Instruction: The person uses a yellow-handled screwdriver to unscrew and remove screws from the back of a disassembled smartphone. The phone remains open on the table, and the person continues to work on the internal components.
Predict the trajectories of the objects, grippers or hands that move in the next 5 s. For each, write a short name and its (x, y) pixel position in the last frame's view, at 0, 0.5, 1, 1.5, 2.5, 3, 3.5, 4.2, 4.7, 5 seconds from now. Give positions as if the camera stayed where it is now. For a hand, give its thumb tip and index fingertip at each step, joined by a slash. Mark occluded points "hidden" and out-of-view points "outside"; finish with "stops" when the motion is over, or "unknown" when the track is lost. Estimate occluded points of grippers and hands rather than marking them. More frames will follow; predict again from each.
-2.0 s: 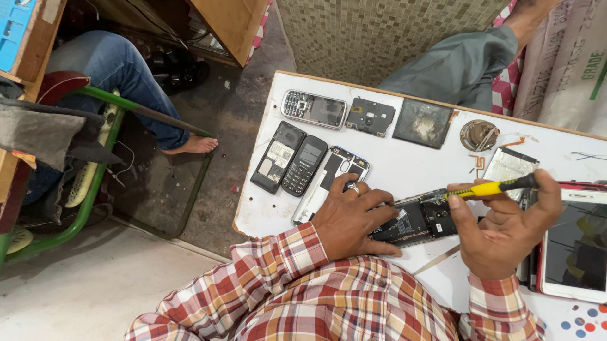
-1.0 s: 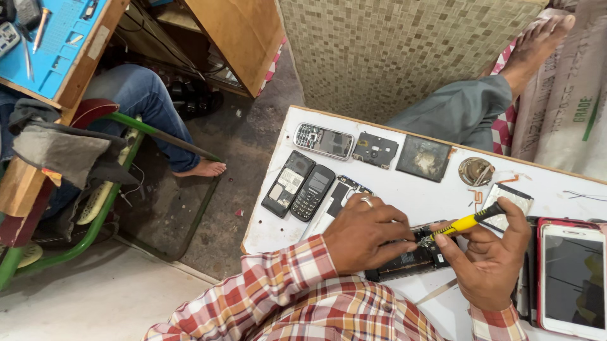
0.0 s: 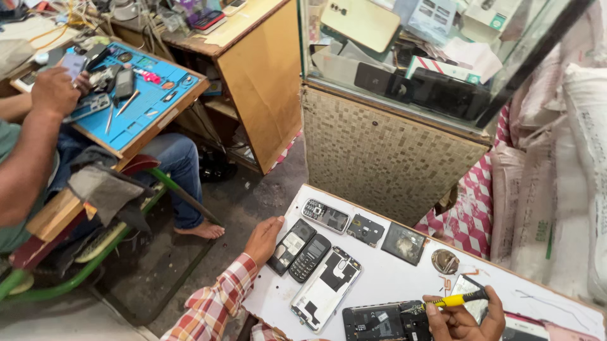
yellow-handled screwdriver: (452, 301) (443, 297) (440, 292) (452, 300) (485, 297) (490, 303) (489, 297) (462, 286) (461, 297) (437, 290)
opened black smartphone: (387, 324) (387, 324) (387, 324) (387, 324) (387, 324) (387, 324) (387, 324) (387, 324) (387, 324) (381, 306)
left hand: (280, 218)/(282, 231) (277, 208)/(285, 214) (276, 209)/(282, 219) (274, 215)/(282, 220) (280, 202)/(285, 210) (282, 201)/(287, 208) (282, 200)/(288, 207) (285, 198)/(290, 204) (333, 252)/(330, 229) (373, 327)/(378, 292)
right hand: (435, 305)/(487, 291) (422, 300)/(474, 292) (421, 297)/(470, 282) (433, 301)/(489, 293) (464, 293)/(521, 300) (470, 301)/(519, 306) (470, 298)/(517, 300) (462, 292)/(484, 275) (445, 303)/(493, 299) (427, 296)/(466, 284)

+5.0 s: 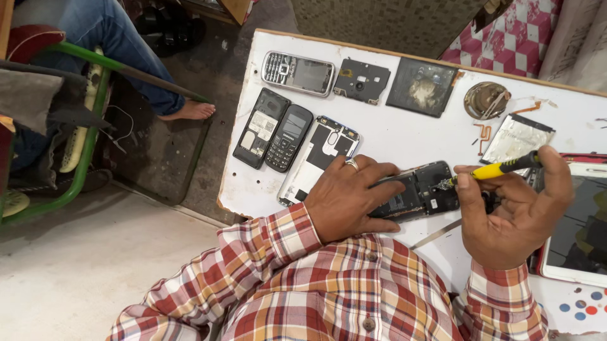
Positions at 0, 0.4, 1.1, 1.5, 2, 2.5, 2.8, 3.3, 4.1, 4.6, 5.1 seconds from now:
yellow-handled screwdriver: (487, 171) (489, 171) (454, 168) (491, 168) (481, 173) (468, 178) (460, 179) (463, 179) (464, 177) (467, 178) (469, 177)
left hand: (396, 232)/(398, 188) (392, 227)/(391, 185) (394, 230)/(395, 167) (393, 229)/(392, 172) (391, 229)/(388, 177) stops
right hand: (470, 181)/(542, 156) (467, 178)/(540, 161) (444, 176)/(499, 154) (473, 178)/(538, 157) (469, 177)/(527, 167) (456, 179)/(517, 173) (444, 184)/(503, 168) (437, 183)/(505, 168) (440, 185)/(507, 165) (445, 182)/(511, 163) (443, 180)/(511, 159)

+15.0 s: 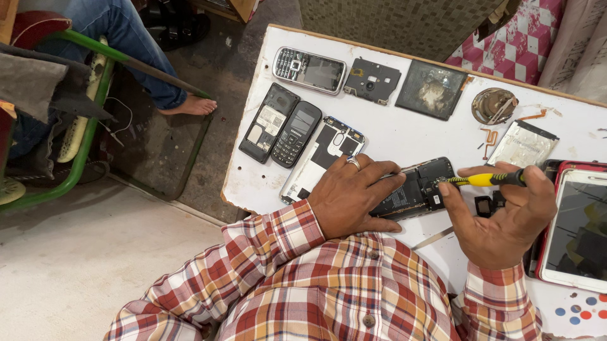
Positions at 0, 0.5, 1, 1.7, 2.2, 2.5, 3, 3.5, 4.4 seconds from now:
yellow-handled screwdriver: (481, 179) (488, 176) (511, 174) (484, 180) (488, 177) (482, 179) (488, 177) (503, 173) (491, 173)
left hand: (396, 233)/(399, 178) (395, 233)/(400, 178) (415, 226)/(411, 185) (422, 217)/(410, 204) (424, 216)/(412, 201) (421, 215)/(410, 205) (421, 217)/(413, 206) (411, 224)/(410, 193) (404, 221)/(402, 178)
right hand: (449, 188)/(528, 175) (459, 187)/(533, 169) (472, 190)/(571, 156) (452, 197)/(529, 156) (455, 194)/(534, 153) (451, 196)/(526, 155) (454, 195)/(532, 152) (467, 186)/(549, 153) (459, 187)/(529, 153)

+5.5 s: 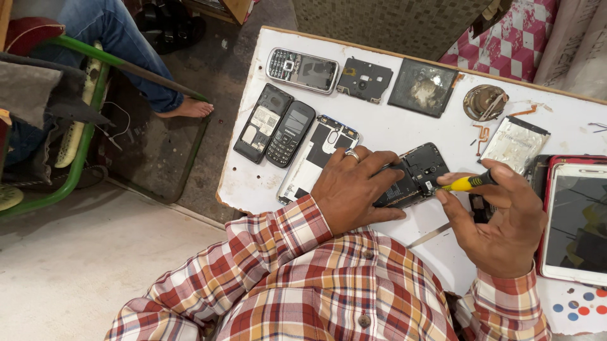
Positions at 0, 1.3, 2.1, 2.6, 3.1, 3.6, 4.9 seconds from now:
yellow-handled screwdriver: (463, 184) (461, 188) (460, 189) (458, 189) (466, 192) (471, 194) (466, 181)
opened black smartphone: (399, 182) (394, 184) (394, 186) (393, 186) (391, 190) (394, 192) (383, 190)
left hand: (400, 220)/(396, 176) (395, 221)/(393, 178) (393, 222)/(391, 180) (392, 222)/(391, 181) (390, 226)/(390, 186) (393, 232)/(390, 187) (240, 94)/(254, 99)
right hand: (447, 196)/(498, 166) (438, 193)/(502, 173) (440, 198)/(498, 169) (440, 199)/(500, 172) (441, 198)/(513, 177) (448, 200)/(517, 179) (440, 192)/(494, 166)

